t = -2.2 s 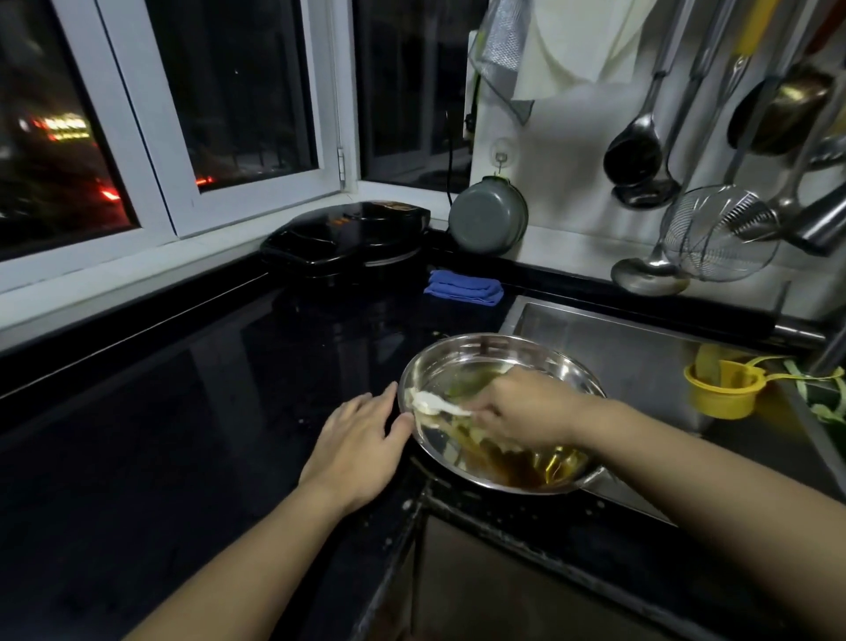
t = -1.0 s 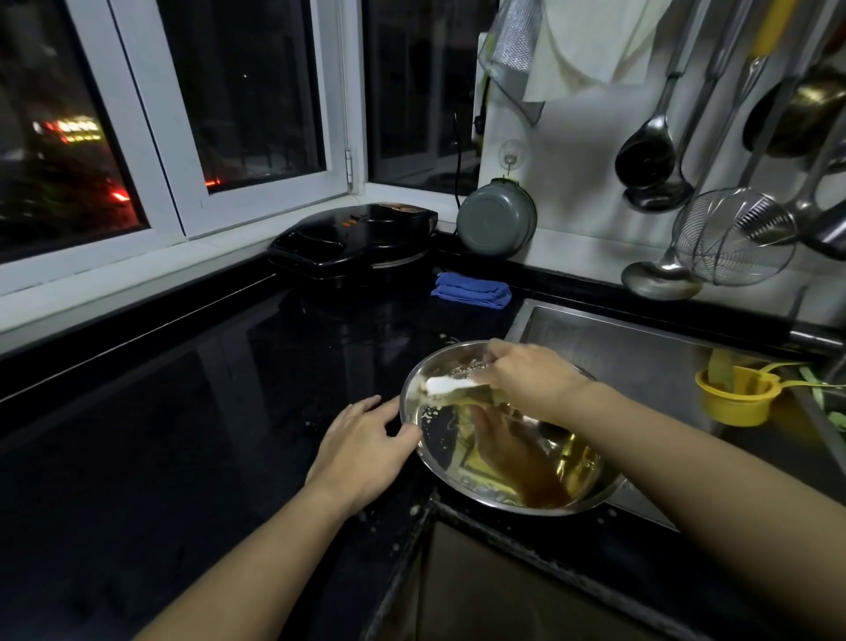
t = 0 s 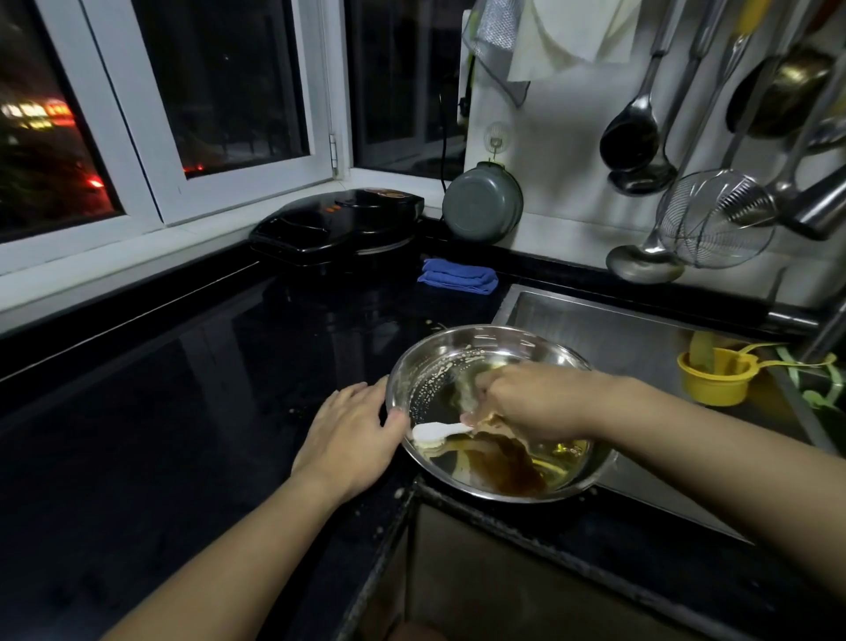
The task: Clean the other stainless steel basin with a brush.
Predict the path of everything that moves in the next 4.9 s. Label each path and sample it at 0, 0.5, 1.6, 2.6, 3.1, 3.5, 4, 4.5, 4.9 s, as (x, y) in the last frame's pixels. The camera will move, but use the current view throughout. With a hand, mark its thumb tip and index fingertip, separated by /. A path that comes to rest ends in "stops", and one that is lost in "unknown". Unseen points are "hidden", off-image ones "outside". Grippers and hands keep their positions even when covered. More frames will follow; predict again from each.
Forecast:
white dish brush: (446, 430) (499, 468) (463, 385) (472, 464) (524, 476) (455, 448) (506, 447) (511, 441) (525, 461)
left hand: (397, 398)/(402, 373) (399, 394)/(406, 389) (398, 393)/(405, 387) (398, 391)/(406, 389) (396, 396)/(406, 387) (394, 396)/(405, 392) (395, 396)/(405, 394) (394, 395)/(405, 394) (395, 395)/(394, 362)
right hand: (477, 414)/(472, 417) (531, 447)/(538, 461) (496, 391)/(505, 401) (510, 455)/(518, 466) (541, 452)/(553, 464) (478, 433)/(482, 449) (537, 426)/(524, 441) (535, 426)/(558, 443) (556, 445)/(575, 475)

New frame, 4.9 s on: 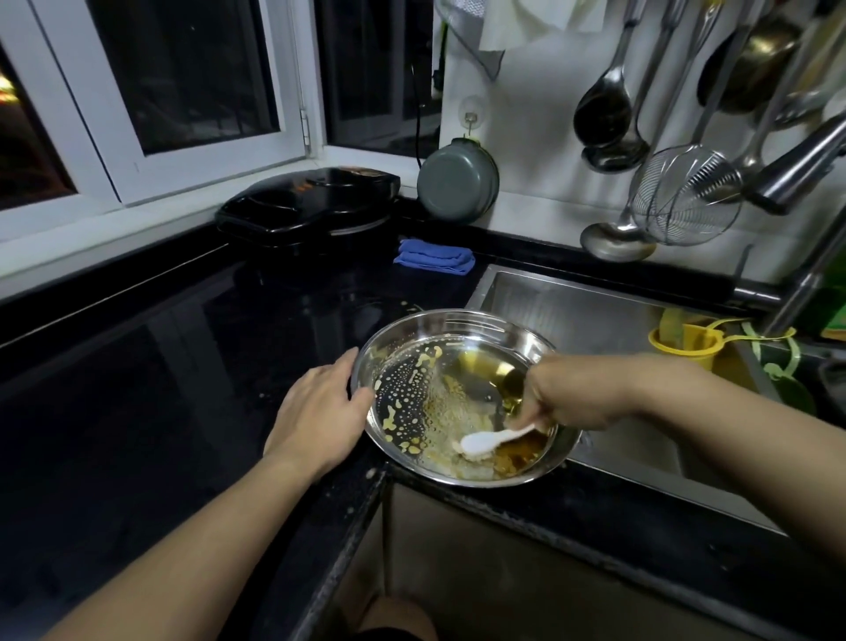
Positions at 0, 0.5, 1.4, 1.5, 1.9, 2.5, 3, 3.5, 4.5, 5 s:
stainless steel basin: (464, 397) (463, 395) (458, 392) (456, 392) (459, 391) (456, 389) (452, 386) (450, 384) (446, 385) (458, 390)
white dish brush: (496, 437) (465, 385) (452, 336) (449, 335) (470, 334) (452, 331) (483, 352) (463, 345) (443, 444) (439, 337)
left hand: (366, 376)/(366, 343) (377, 400)/(384, 367) (405, 414)/(409, 426) (404, 414)/(407, 428) (401, 416)/(404, 431) (393, 414)/(408, 422) (394, 411)/(403, 424) (393, 411)/(400, 425) (384, 418)/(381, 407) (380, 417)/(383, 403)
right hand: (526, 420)/(543, 449) (507, 385)/(513, 413) (474, 347)/(479, 356) (466, 349)/(466, 354) (495, 344)/(500, 353) (483, 336)/(491, 350) (513, 359)/(522, 370) (487, 350)/(494, 365) (475, 433)/(457, 434) (465, 335)/(463, 340)

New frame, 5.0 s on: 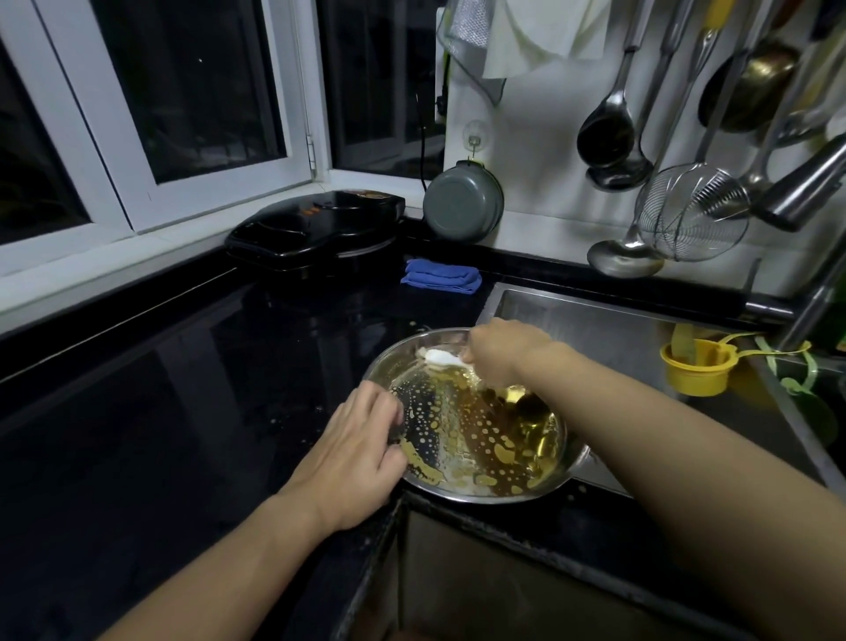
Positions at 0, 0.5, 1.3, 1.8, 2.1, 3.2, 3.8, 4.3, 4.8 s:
stainless steel basin: (473, 415) (476, 416) (474, 415) (448, 417) (449, 440) (453, 426) (448, 423) (458, 426) (466, 430)
white dish brush: (451, 359) (478, 373) (529, 407) (502, 419) (524, 392) (523, 406) (537, 457) (541, 473) (537, 480)
left hand: (395, 444)/(398, 430) (395, 445)/(397, 429) (395, 442)/(422, 430) (515, 500)/(472, 488) (451, 528)/(452, 469) (485, 534)/(480, 487) (467, 519)/(452, 488) (455, 514)/(446, 498) (442, 504)/(422, 506)
right hand: (477, 358)/(475, 362) (494, 371)/(518, 388) (552, 394)/(579, 405) (550, 420)/(546, 431) (579, 392)/(578, 410) (550, 413)/(561, 420) (569, 437)/(583, 454) (593, 461)/(582, 472) (587, 465)/(560, 467)

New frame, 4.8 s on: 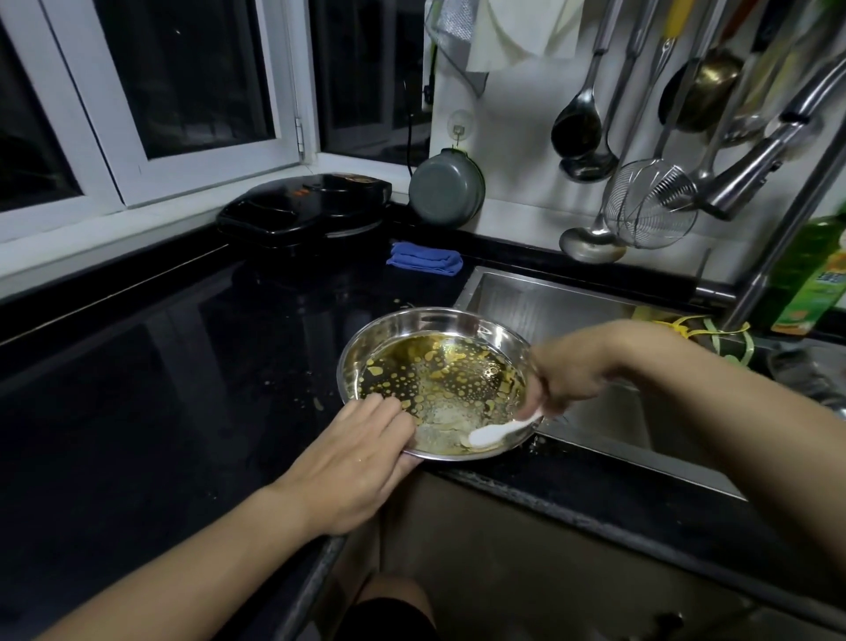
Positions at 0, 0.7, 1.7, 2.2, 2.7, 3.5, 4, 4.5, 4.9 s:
white dish brush: (502, 430) (457, 387) (445, 338) (383, 382) (407, 341) (385, 388) (522, 395) (385, 366) (480, 387)
right hand: (544, 415)/(523, 419) (498, 385)/(487, 396) (462, 355)/(462, 351) (409, 386)/(392, 377) (433, 332)/(419, 337) (411, 377)/(412, 384) (545, 375)/(556, 381) (419, 370)/(420, 385) (512, 379)/(511, 387)

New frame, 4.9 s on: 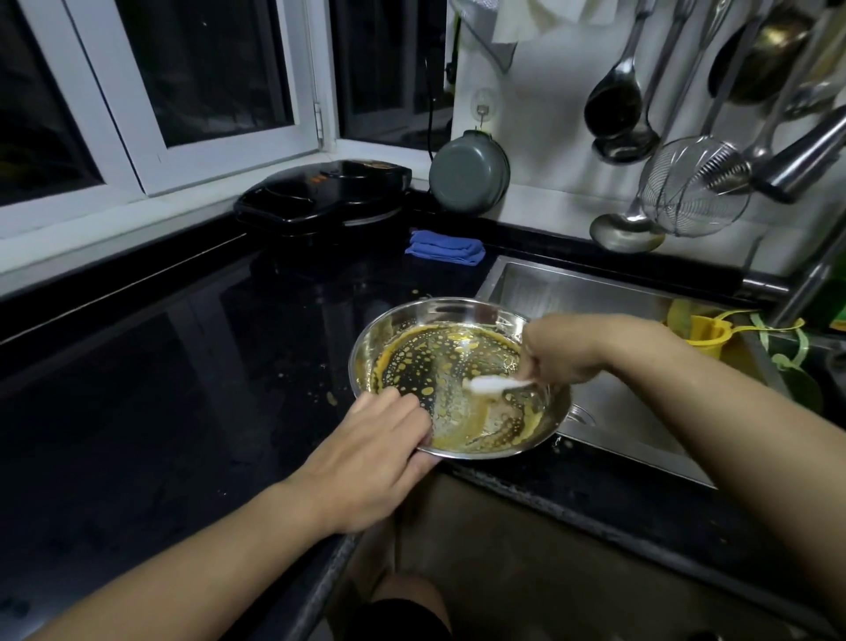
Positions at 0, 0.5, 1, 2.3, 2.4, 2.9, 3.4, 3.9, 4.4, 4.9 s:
stainless steel basin: (459, 378) (454, 379) (447, 371) (445, 308) (443, 309) (509, 265) (563, 308) (573, 300) (573, 293) (581, 317)
white dish brush: (501, 385) (467, 422) (489, 377) (460, 395) (501, 389) (546, 355) (613, 362) (628, 348) (626, 335) (651, 316)
left hand: (438, 445)/(416, 448) (434, 445)/(415, 446) (387, 373)/(373, 368) (360, 319)/(358, 331) (358, 320)/(357, 331) (433, 274)/(436, 281) (498, 308)/(505, 316) (499, 305)/(500, 317) (500, 297)/(498, 315) (510, 307)/(513, 320)
right hand: (535, 377)/(534, 386) (504, 409)/(501, 426) (520, 371)/(526, 391) (496, 393)/(483, 393) (538, 374)/(527, 386) (571, 370)/(556, 359) (631, 383)/(617, 366) (659, 370)/(635, 352) (654, 357)/(644, 354) (683, 344)/(666, 328)

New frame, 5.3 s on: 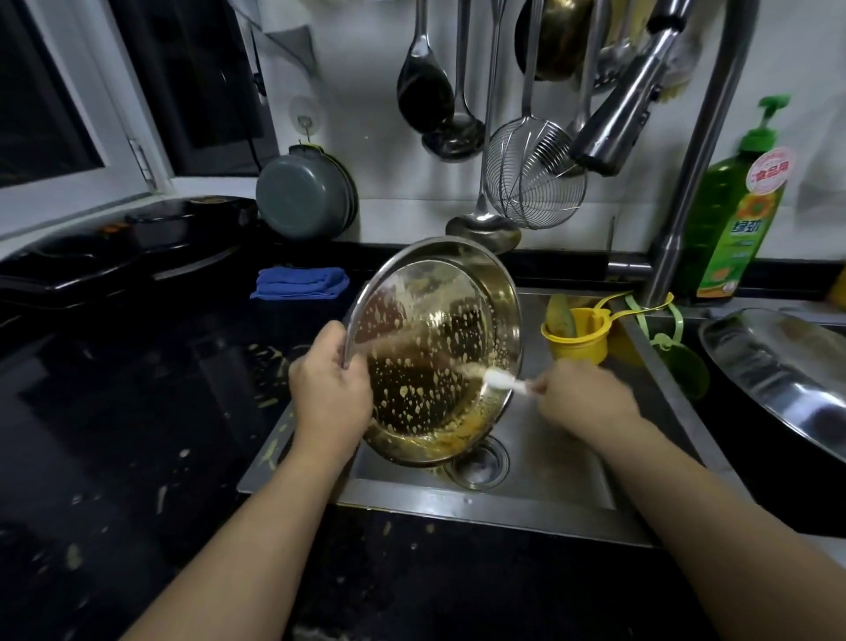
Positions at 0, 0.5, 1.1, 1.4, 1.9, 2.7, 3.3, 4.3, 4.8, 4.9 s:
stainless steel basin: (431, 350) (441, 361) (443, 360) (446, 368) (452, 374) (419, 322) (399, 304) (413, 307) (412, 313) (413, 328)
white dish brush: (510, 383) (523, 392) (526, 378) (527, 383) (538, 346) (497, 383) (412, 410) (393, 415) (469, 396) (428, 436)
left hand: (348, 356)/(351, 369) (355, 360)/(351, 374) (360, 361)/(357, 374) (363, 365)/(363, 376) (369, 366)/(368, 377) (334, 347)/(329, 370) (316, 344)/(311, 367) (325, 338)/(320, 365) (326, 344)/(320, 365) (329, 345)/(323, 368)
right hand: (540, 390)/(529, 383) (564, 412)/(568, 424) (562, 403)/(564, 415) (557, 408)/(559, 410) (570, 367)/(579, 374) (534, 397)/(502, 388) (446, 427)/(427, 418) (418, 438)/(403, 433) (492, 409)/(480, 404) (468, 450)/(449, 447)

